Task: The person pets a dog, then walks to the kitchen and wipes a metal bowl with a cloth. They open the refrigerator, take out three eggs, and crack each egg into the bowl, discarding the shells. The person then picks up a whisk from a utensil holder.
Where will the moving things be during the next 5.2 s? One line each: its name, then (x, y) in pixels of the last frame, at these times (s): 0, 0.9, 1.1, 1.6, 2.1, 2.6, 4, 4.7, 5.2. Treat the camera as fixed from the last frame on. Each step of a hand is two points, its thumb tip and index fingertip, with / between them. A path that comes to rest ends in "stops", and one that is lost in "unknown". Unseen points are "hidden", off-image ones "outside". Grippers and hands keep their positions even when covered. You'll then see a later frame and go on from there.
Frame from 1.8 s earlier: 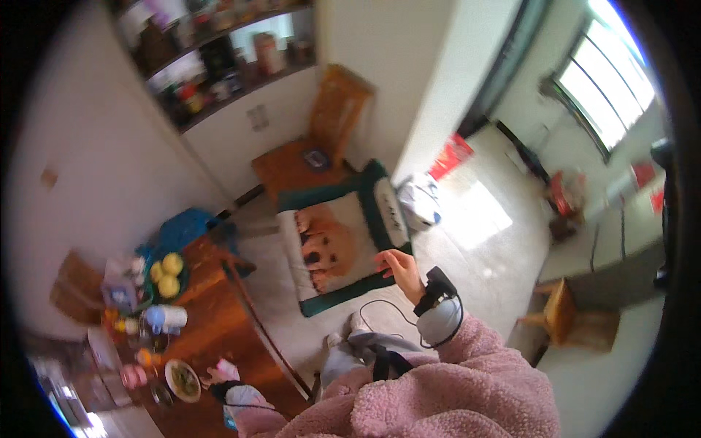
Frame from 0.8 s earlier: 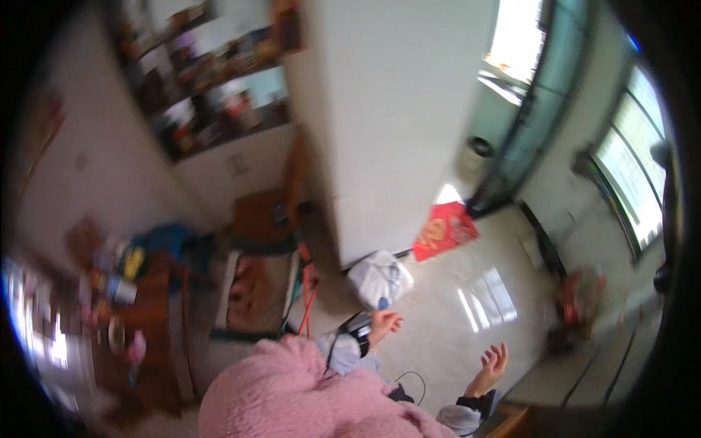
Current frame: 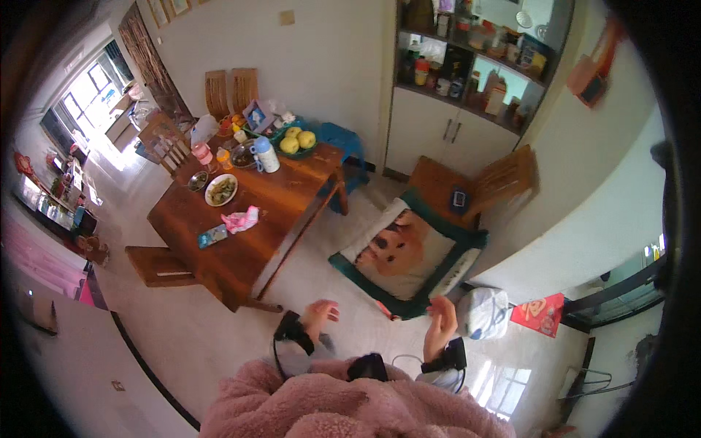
blue tissue pack: (256, 116) (256, 116) (257, 122) (252, 109) (250, 142) (250, 142) (242, 151) (284, 195) (287, 197)
white paper tissue: hidden hidden hidden (239, 105) (248, 78) (358, 263) (346, 199) (302, 161) (282, 149)
white paper tissue: hidden hidden hidden hidden hidden hidden (237, 152) (281, 173) (275, 162)
left hand: (330, 301)/(336, 304) (266, 125)/(266, 128) (262, 129)/(261, 134) (245, 109)/(240, 104) (252, 89)/(251, 81) (357, 244)/(368, 248) (239, 166)/(237, 166) (262, 208)/(273, 206) (273, 201)/(283, 196)
right hand: (439, 309)/(438, 298) (400, 186)/(403, 179) (402, 184)/(404, 178) (385, 167)/(389, 161) (394, 219)/(397, 207) (359, 264)/(369, 256) (350, 193)/(354, 195) (297, 164)/(297, 158) (280, 153)/(281, 149)

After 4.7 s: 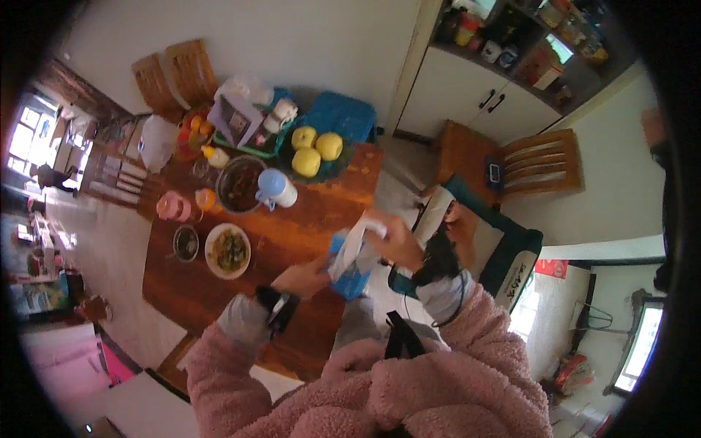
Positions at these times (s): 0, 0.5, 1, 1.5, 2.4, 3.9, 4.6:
blue tissue pack: (349, 270) (351, 269) (295, 225) (309, 237) hidden hidden hidden
white paper tissue: (372, 228) (340, 223) (295, 227) (439, 244) hidden hidden (646, 159)
white paper tissue: (347, 255) (341, 255) (309, 249) (410, 250) hidden (656, 218) (652, 159)
left hand: (316, 287)/(327, 275) (328, 273)/(338, 260) (307, 253)/(296, 234) (292, 245)/(292, 238) unknown
right hand: (367, 236)/(361, 223) (341, 231)/(338, 221) (293, 233)/(296, 219) (425, 243)/(426, 229) unknown

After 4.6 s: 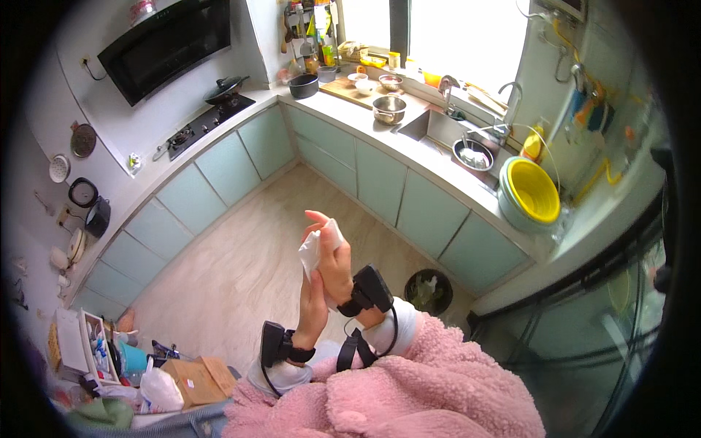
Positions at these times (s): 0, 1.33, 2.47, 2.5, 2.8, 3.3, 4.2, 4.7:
white paper tissue: (329, 233) (395, 94) (388, 91) (387, 86) (387, 93) hidden hidden hidden
white paper tissue: (311, 254) (345, 88) stops
two-handled steel pot: (389, 109) (389, 109) (393, 96) (394, 96) (396, 93) (396, 83) (432, 76) (433, 81)
left hand: (313, 272)/(321, 257) (345, 88)/(339, 82) (374, 97)/(386, 90) (374, 97)/(386, 92) (376, 95)/(387, 86) (377, 90)/(389, 76) (411, 87)/(424, 71) (414, 90)/(419, 72)
right hand: (323, 229)/(309, 215) (402, 107)/(406, 106) (389, 105)/(392, 106) (389, 99)/(393, 99) (384, 104)/(387, 104) (384, 103)/(386, 99) (435, 101)/(441, 95) (436, 111)/(436, 108)

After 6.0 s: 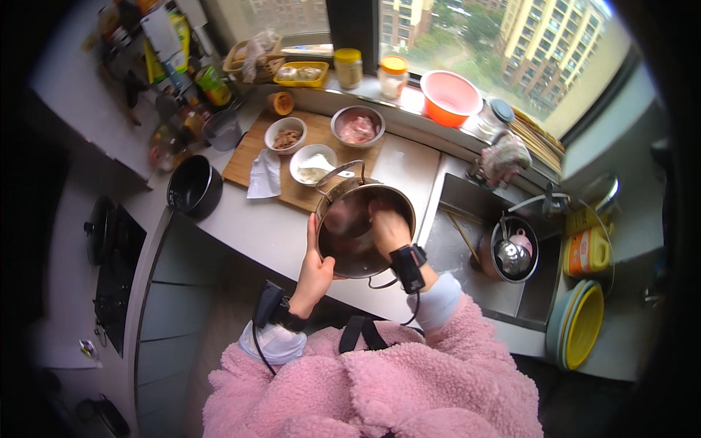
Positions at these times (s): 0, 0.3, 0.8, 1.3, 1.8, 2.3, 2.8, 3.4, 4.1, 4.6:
white paper tissue: hidden (302, 239) hidden hidden hidden (327, 226) stops
white paper tissue: (264, 175) (264, 175) (264, 175) (237, 169) (203, 154) (241, 201) (265, 204) (263, 189) (230, 154) (257, 177)
two-handled steel pot: (365, 228) (229, 237) (213, 242) (234, 230) stops
black rice cooker pot: (194, 186) (194, 186) (194, 186) (194, 186) (204, 183) (227, 195) (244, 199) (244, 209) (242, 201) (244, 199)
left hand: (329, 262)/(313, 216) (242, 269)/(220, 236) (234, 278)/(234, 261) (237, 238)/(238, 237) (187, 211)/(194, 200) (194, 218)/(191, 180) (208, 222)/(204, 183) (207, 230)/(217, 206) (209, 225)/(221, 204) (207, 224)/(220, 204)
right hand: (373, 225)/(372, 220) (307, 242)/(303, 240) (288, 193)/(296, 184) (257, 172)/(257, 154) (223, 190)/(213, 174) (227, 221)/(237, 225) (259, 220)/(261, 218) (259, 194)/(263, 191) (241, 159)/(240, 155) (260, 183)/(265, 175)

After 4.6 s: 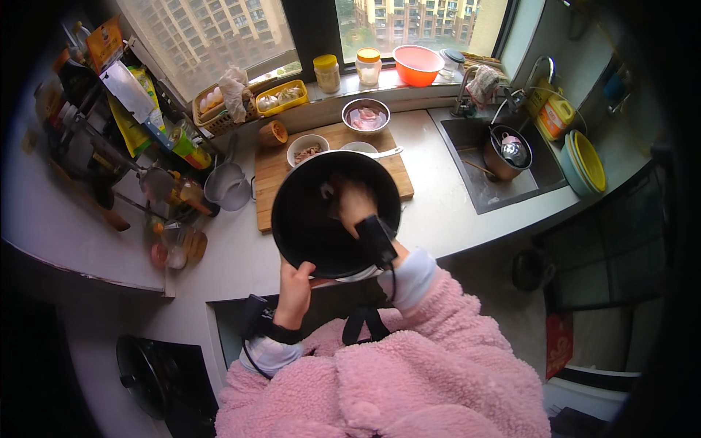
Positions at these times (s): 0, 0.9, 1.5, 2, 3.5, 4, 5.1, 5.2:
white paper tissue: (329, 192) (363, 211) (297, 262) hidden (273, 283) (323, 206) hidden hidden
black rice cooker pot: (335, 215) (325, 204) (343, 217) (339, 219) (275, 242) (220, 242) (263, 247) (264, 248)
left hand: (312, 265)/(308, 238) (302, 254)/(264, 213) (307, 252)/(306, 237) (309, 262)/(290, 227) (266, 289)/(247, 262) (227, 292)/(226, 273) (255, 300)/(261, 274) (257, 302)/(265, 274)
right hand: (335, 195)/(334, 185) (351, 226)/(354, 223) (304, 259)/(301, 255) (330, 191)/(330, 183) (274, 281)/(269, 276) (317, 194)/(316, 188) (322, 199)/(299, 174) (309, 183)/(287, 161)

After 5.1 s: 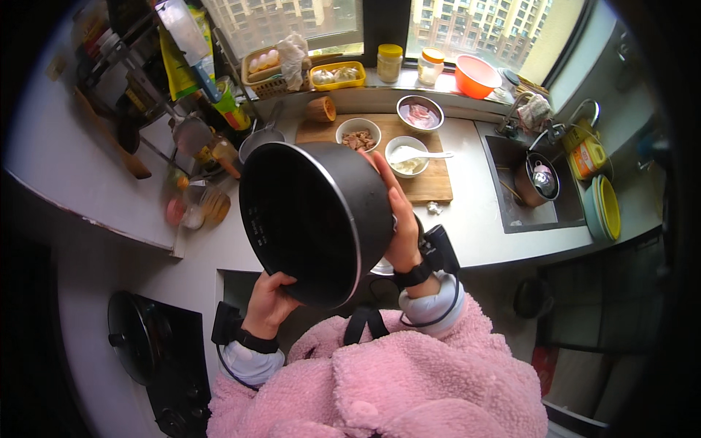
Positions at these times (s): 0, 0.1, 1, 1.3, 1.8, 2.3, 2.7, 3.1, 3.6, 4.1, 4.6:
white paper tissue: hidden hidden hidden (390, 247) (396, 247) (406, 245) (446, 210) hidden hidden hidden (520, 186)
two-handled steel pot: (382, 266) (382, 266) (382, 266) (382, 266) (382, 266) (438, 230) (474, 225) (514, 213) (510, 179) (525, 161) (578, 148)
black rice cooker pot: (315, 223) (319, 225) (322, 230) (271, 224) (249, 235) stops
left hand: (288, 278)/(298, 251) (291, 281)/(303, 252) (295, 283)/(301, 256) (262, 272)/(262, 257) (249, 269)/(254, 260) (279, 263)/(288, 274) (405, 257)/(406, 236) (441, 242)/(416, 201) (437, 204)/(415, 170) (456, 182)/(437, 157) (501, 175)/(499, 177)
right hand: (397, 186)/(373, 156) (395, 168)/(370, 140) (348, 240)/(330, 245) (390, 237)/(382, 240) (415, 244)/(426, 226) (428, 244)/(427, 233) (490, 228)/(493, 213) (443, 242)/(441, 225) (447, 223)/(441, 204) (476, 199)/(476, 186) (530, 183)/(524, 176)

